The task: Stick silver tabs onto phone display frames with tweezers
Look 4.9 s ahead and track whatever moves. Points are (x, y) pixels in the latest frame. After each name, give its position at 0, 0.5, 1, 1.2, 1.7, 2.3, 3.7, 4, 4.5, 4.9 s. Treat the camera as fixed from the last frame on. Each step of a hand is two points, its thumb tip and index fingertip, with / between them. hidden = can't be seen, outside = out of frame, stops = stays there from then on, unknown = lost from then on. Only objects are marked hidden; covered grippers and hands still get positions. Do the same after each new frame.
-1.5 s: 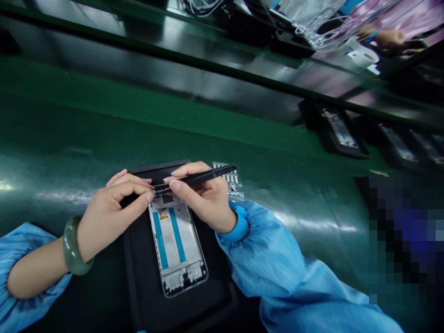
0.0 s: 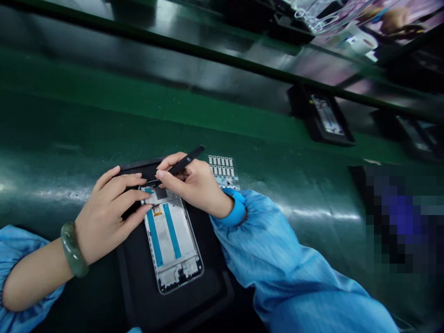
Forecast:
black tweezers: (178, 166) (177, 168) (177, 168) (177, 169) (192, 162) (182, 172) (180, 175) (178, 173) (174, 175) (185, 172)
left hand: (145, 205)/(151, 197) (144, 206)/(153, 196) (145, 205)/(154, 195) (146, 205)/(155, 192) (149, 202)/(157, 189) stops
right hand: (158, 175)/(159, 172) (159, 175)/(159, 172) (159, 175)/(159, 173) (159, 176)/(158, 173) (166, 167)/(169, 162) (162, 178)/(160, 173) (162, 179)/(158, 175) (162, 176)/(158, 174) (160, 178)/(154, 176) (165, 176)/(164, 174)

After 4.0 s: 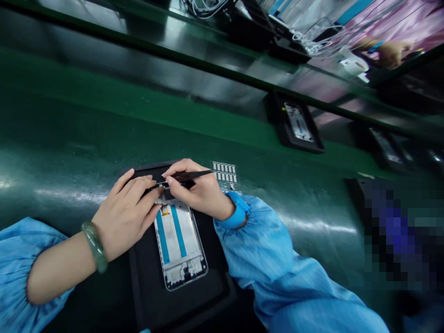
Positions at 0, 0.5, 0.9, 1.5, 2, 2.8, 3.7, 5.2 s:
black tweezers: (186, 177) (181, 179) (191, 176) (190, 180) (191, 181) (189, 177) (187, 173) (173, 167)
left hand: (157, 203)/(164, 190) (157, 203)/(163, 190) (159, 205)/(164, 190) (157, 204)/(163, 189) (157, 205)/(164, 191) (158, 183)/(156, 183) (156, 195)/(152, 181) (159, 195)/(153, 185)
right hand: (170, 179)/(167, 177) (168, 180)/(162, 178) (172, 179)/(172, 177) (170, 183)/(168, 179) (171, 182)/(169, 179) (168, 180)/(167, 179) (169, 178)/(167, 175) (159, 175)/(159, 172)

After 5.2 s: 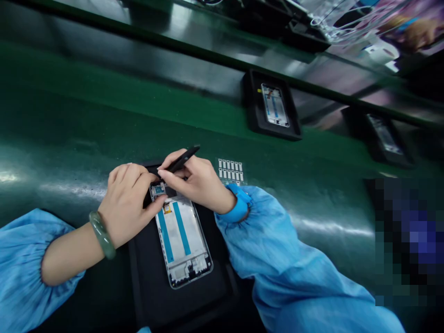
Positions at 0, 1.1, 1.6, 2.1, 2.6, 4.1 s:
black tweezers: (177, 164) (189, 177) (189, 183) (192, 183) (192, 184) (191, 187)
right hand: (162, 172)/(162, 168) (167, 182)/(167, 178) (167, 185)/(166, 182) (167, 185)/(168, 182) (168, 186)/(168, 183) (166, 189)/(166, 184)

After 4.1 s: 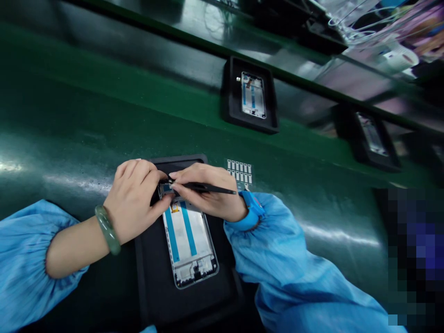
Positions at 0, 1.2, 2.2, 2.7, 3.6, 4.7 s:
black tweezers: (202, 188) (198, 178) (203, 173) stops
right hand: (175, 188)/(176, 183) (175, 180)/(175, 177) (179, 177)/(180, 174) (179, 178)/(179, 175) (181, 178)/(184, 175) (181, 177)/(183, 175)

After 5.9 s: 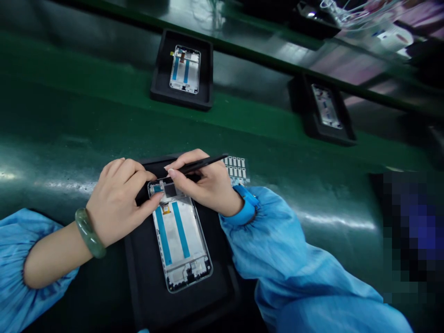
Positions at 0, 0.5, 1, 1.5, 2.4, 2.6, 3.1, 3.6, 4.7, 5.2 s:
black tweezers: (192, 166) (189, 170) (189, 167) (197, 187) (198, 197) (198, 193) (197, 189) (188, 173) (191, 169) (232, 154)
right hand: (170, 172)/(172, 170) (166, 176)/(167, 170) (167, 174)/(168, 169) (171, 188)/(173, 186) (175, 196)/(173, 195) (176, 193)/(172, 193) (173, 193)/(172, 189) (165, 182)/(165, 176) (169, 174)/(170, 172) (200, 151)/(194, 154)

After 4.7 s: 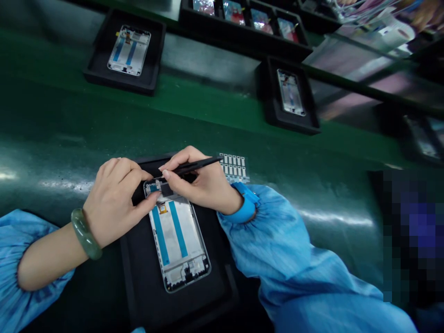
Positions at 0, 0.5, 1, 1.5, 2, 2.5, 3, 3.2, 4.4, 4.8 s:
black tweezers: (189, 167) (229, 151) (193, 147) (271, 98) (277, 97) (317, 154) (280, 163) (275, 164) (226, 161) (207, 169)
black tray with phone display frame: (178, 239) (178, 239) (184, 234) (207, 98) (238, 43) stops
black tray with phone display frame: (128, 52) (128, 52) (128, 52) (128, 52) (127, 30) (142, 133) (178, 234) (183, 241) (179, 241) (179, 241)
left hand: (155, 191)/(150, 180) (154, 193)/(154, 178) (144, 168)/(140, 153) (116, 82)/(100, 57) (107, 76)/(104, 75) (126, 191)/(137, 186) (195, 296)/(195, 283) (221, 260)/(223, 236) (178, 179)/(171, 188) (153, 206)/(163, 192)
right hand: (166, 172)/(167, 171) (198, 150)/(191, 152) (186, 153)/(187, 144) (251, 108)/(253, 114) (267, 90)/(259, 105) (327, 136)/(289, 150) (263, 157)/(267, 157) (256, 160)/(261, 159) (195, 170)/(200, 160) (185, 172)/(188, 170)

